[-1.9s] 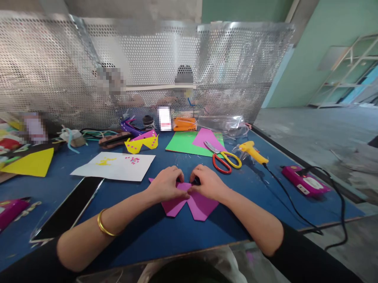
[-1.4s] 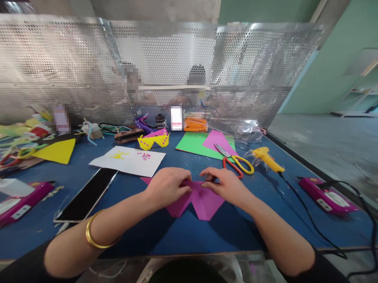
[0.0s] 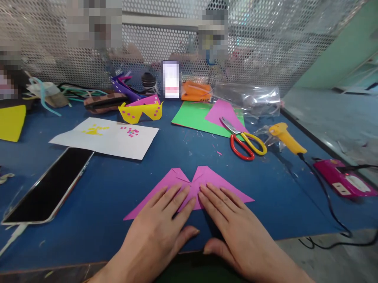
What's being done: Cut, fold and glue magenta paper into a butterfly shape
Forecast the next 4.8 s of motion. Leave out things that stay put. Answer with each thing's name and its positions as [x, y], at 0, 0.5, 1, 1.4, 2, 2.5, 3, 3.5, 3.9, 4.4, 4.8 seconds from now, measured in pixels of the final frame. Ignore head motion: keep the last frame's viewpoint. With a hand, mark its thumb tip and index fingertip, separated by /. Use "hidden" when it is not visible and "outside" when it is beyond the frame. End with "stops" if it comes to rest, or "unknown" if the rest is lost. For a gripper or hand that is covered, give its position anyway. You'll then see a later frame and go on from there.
left hand: [198, 225]/[195, 200] [192, 217]/[193, 199] [192, 219]/[193, 200] [193, 219]/[193, 199] [203, 242]/[199, 204] [144, 240]/[123, 192] [182, 234]/[169, 187] [177, 228]/[167, 190] [190, 238]/[186, 199] [143, 221]/[159, 197] [193, 211]/[195, 201]
right hand: [201, 242]/[198, 196] [245, 219]/[239, 192] [204, 265]/[200, 207] [270, 212]/[287, 180] [202, 243]/[200, 199] [204, 250]/[203, 202] [203, 250]/[203, 201] [202, 252]/[202, 199] [202, 252]/[203, 198] [203, 250]/[202, 198] [208, 234]/[203, 201]

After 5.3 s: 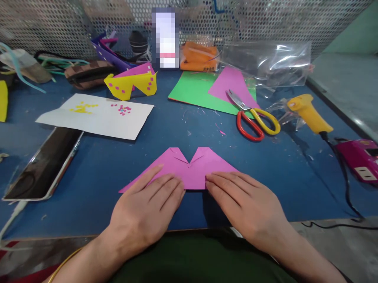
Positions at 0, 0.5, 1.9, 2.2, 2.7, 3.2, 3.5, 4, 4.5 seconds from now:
left hand: [177, 193]/[183, 186] [194, 187]/[196, 188] [212, 187]/[211, 188] [171, 198]/[189, 190] [178, 199]/[190, 188] [183, 205]/[192, 196] [183, 201]/[192, 195] [189, 191]/[190, 198] [189, 184]/[188, 193]
right hand: [220, 194]/[205, 185] [213, 193]/[204, 188] [241, 188]/[235, 187] [248, 188]/[240, 187] [247, 190]/[241, 187] [208, 195]/[202, 194] [209, 193]/[201, 194] [207, 187]/[202, 193] [208, 186]/[206, 192]

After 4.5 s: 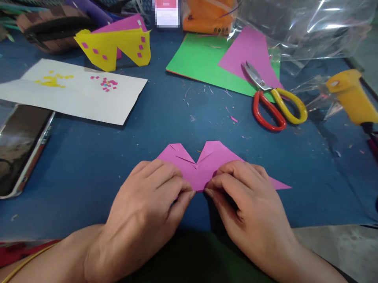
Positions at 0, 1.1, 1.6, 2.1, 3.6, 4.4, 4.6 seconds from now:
left hand: [190, 183]/[189, 193] [195, 179]/[187, 189] [199, 183]/[190, 193] [206, 231]/[214, 208] [216, 230]/[218, 201] [221, 235]/[227, 204] [226, 237]/[227, 202]
right hand: [213, 185]/[210, 192] [215, 183]/[214, 191] [221, 182]/[218, 191] [218, 182]/[217, 192] [230, 181]/[229, 191] [228, 177]/[232, 186] [227, 178]/[232, 186]

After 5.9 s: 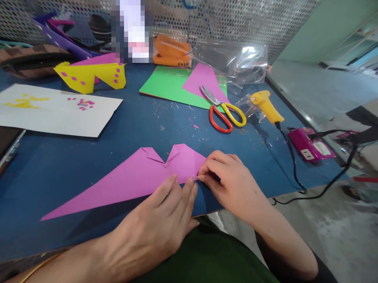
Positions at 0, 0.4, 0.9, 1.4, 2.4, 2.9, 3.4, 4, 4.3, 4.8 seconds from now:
left hand: [199, 218]/[198, 188] [199, 216]/[198, 189] [199, 213]/[197, 189] [202, 217]/[204, 185] [204, 217]/[206, 185] [214, 223]/[210, 184] [215, 221]/[210, 185] [218, 226]/[218, 182] [216, 223]/[217, 183] [215, 221]/[217, 183]
right hand: [204, 173]/[203, 179] [206, 174]/[207, 178] [206, 171]/[209, 177] [204, 172]/[211, 176] [210, 170]/[216, 174] [214, 169]/[220, 174] [217, 168]/[223, 172] [227, 167]/[228, 171] [224, 165]/[229, 172] [224, 165]/[227, 165]

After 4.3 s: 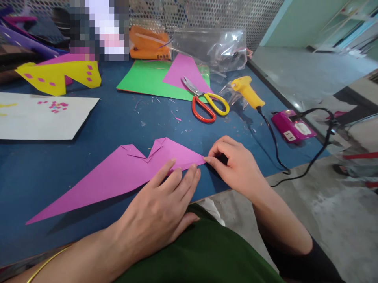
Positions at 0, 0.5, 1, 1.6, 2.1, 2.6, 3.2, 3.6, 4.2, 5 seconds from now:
left hand: [201, 212]/[200, 173] [200, 211]/[200, 173] [200, 213]/[200, 175] [197, 207]/[196, 175] [196, 210]/[196, 176] [187, 215]/[184, 179] [162, 222]/[158, 186] [145, 221]/[153, 195] [121, 192]/[126, 193] [127, 182]/[127, 192]
right hand: [207, 156]/[211, 161] [207, 156]/[210, 155] [216, 179]/[205, 165] [198, 191]/[200, 165] [186, 213]/[192, 168] [184, 213]/[191, 168] [184, 205]/[190, 168] [153, 217]/[148, 182] [150, 216]/[147, 188] [149, 216]/[145, 188]

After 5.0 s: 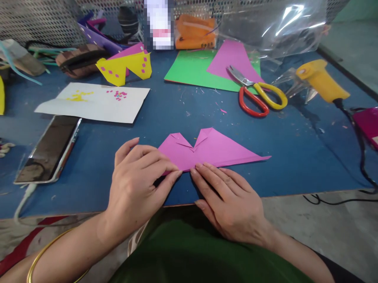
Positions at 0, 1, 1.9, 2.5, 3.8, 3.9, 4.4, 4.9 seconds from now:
left hand: [179, 164]/[178, 173] [178, 166]/[173, 174] [169, 166]/[164, 175] [168, 167]/[163, 176] [157, 170]/[154, 177] [157, 170]/[154, 177] [150, 169]/[147, 177] [150, 171]/[145, 180]
right hand: [196, 200]/[191, 173] [192, 197]/[187, 172] [186, 198]/[182, 173] [178, 202]/[175, 174] [165, 205]/[164, 176] [165, 204]/[163, 176] [164, 205]/[163, 176] [161, 206]/[158, 176]

